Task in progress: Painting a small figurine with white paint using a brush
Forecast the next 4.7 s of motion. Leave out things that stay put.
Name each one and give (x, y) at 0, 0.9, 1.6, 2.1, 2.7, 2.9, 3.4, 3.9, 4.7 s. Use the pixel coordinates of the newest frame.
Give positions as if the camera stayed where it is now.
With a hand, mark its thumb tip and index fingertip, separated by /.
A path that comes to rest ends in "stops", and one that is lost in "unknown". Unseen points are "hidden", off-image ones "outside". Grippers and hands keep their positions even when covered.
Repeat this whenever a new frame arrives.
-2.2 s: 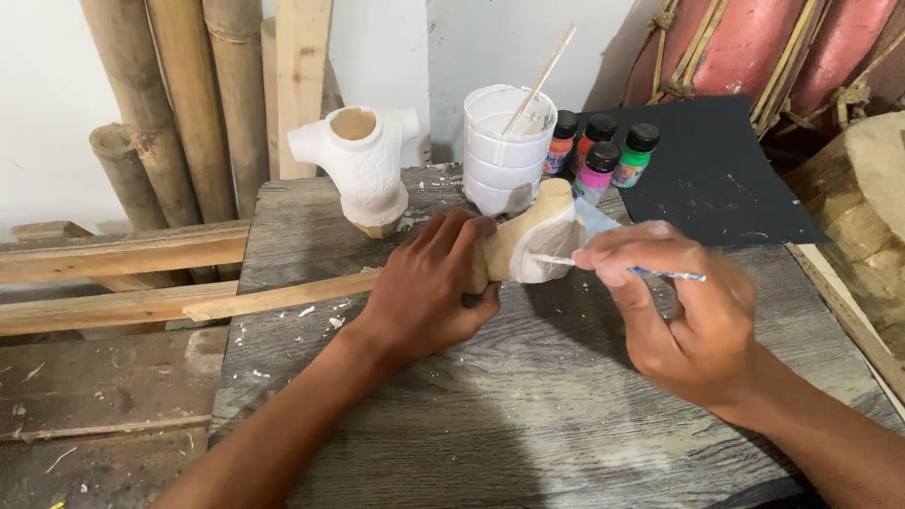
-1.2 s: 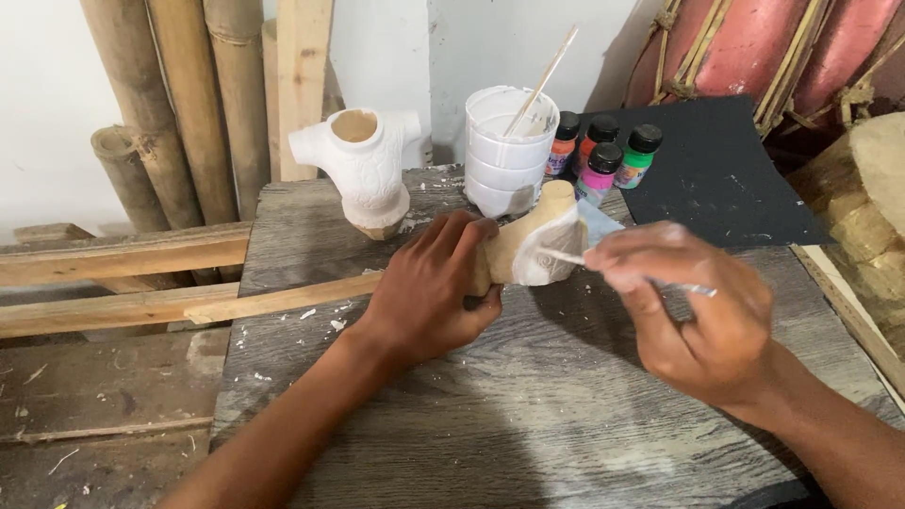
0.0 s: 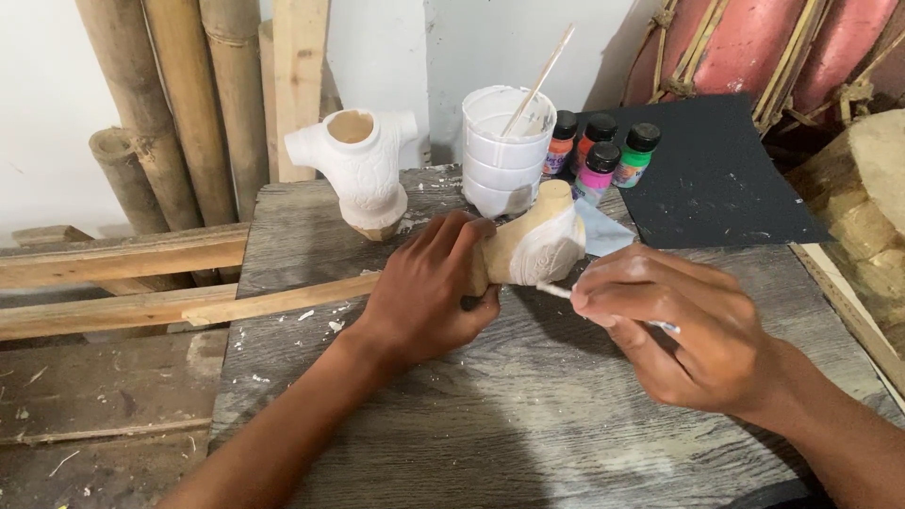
thin paintbrush with blue handle: (608, 307) (618, 285) (602, 307) (615, 289) (616, 288) (603, 296) (610, 287) (620, 266) (645, 233)
right hand: (609, 310)/(593, 307) (610, 286)/(602, 288) (591, 310)/(580, 311) (599, 296)/(589, 298) (598, 298)/(589, 295) (603, 300)/(587, 302) (600, 295)/(590, 294) (618, 274)/(609, 267) (644, 228)/(633, 229)

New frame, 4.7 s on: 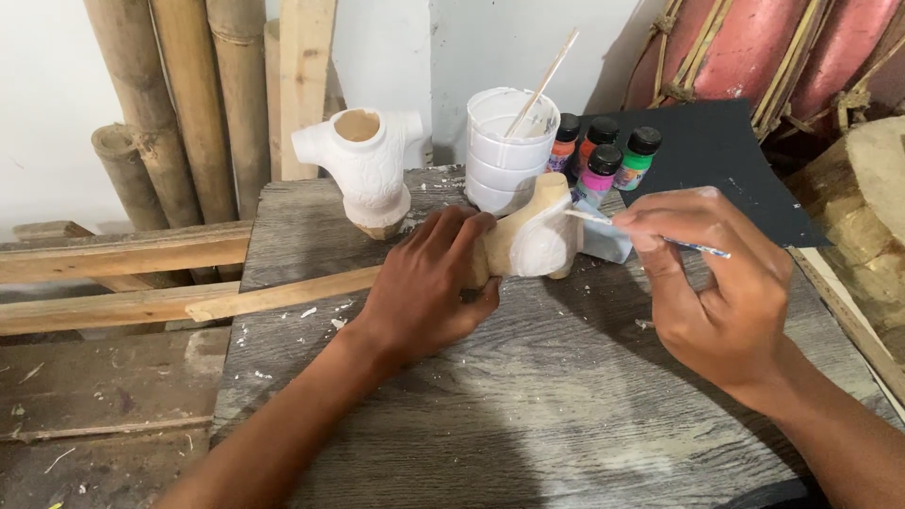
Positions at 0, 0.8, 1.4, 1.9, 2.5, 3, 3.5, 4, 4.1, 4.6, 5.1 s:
thin paintbrush with blue handle: (646, 233) (616, 265) (596, 303) (619, 271) (614, 291) (612, 288) (618, 282) (631, 266) (635, 252) (610, 296) (625, 285)
right hand: (646, 228)/(635, 229) (613, 271)/(602, 264) (584, 304)/(557, 300) (621, 275)/(607, 268) (606, 297)/(589, 303) (612, 291)/(595, 290) (614, 287)/(596, 291) (626, 265)/(619, 268) (632, 249)/(619, 252) (610, 298)/(594, 299) (617, 289)/(602, 289)

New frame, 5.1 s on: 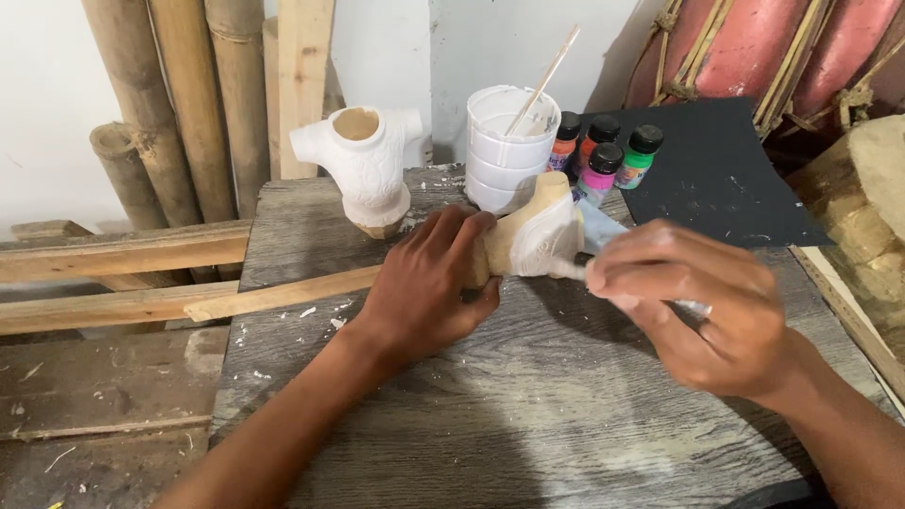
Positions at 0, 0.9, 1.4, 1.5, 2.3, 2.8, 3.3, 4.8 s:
thin paintbrush with blue handle: (626, 286) (625, 284) (623, 274) (611, 290) (596, 311) (607, 301) (609, 298) (628, 270)
right hand: (618, 289)/(603, 289) (617, 291)/(600, 297) (613, 273)/(603, 284) (604, 297)/(583, 303) (598, 310)/(579, 318) (602, 311)/(580, 312) (604, 304)/(586, 305) (617, 262)/(608, 272)

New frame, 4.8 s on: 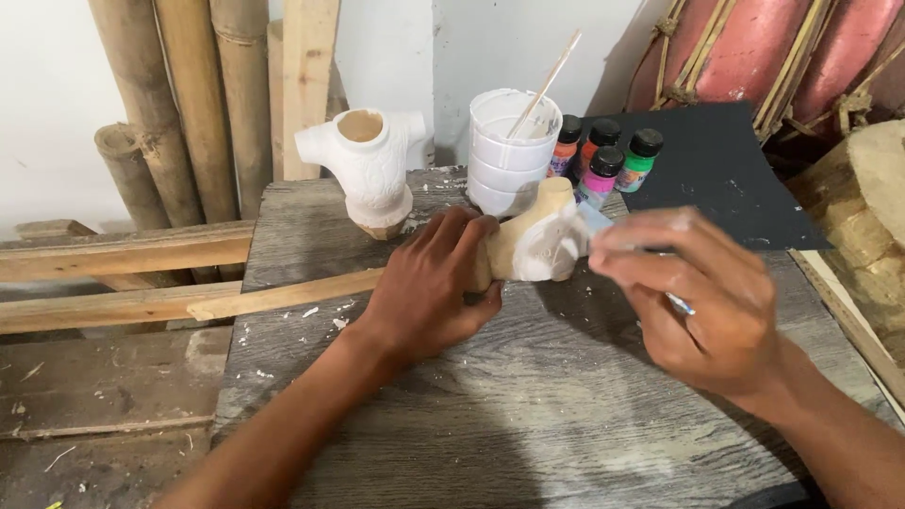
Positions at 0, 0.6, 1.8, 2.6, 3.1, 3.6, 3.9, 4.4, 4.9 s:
thin paintbrush with blue handle: (628, 271) (631, 254) (631, 249) (609, 275) (611, 275) (629, 252) (606, 280) (606, 293) (595, 303)
right hand: (617, 264)/(608, 272) (633, 256)/(616, 252) (629, 252)/(613, 250) (613, 281)/(588, 275) (611, 280)/(593, 277) (624, 251)/(614, 252) (604, 292)/(590, 286) (600, 297)/(582, 295) (598, 310)/(576, 309)

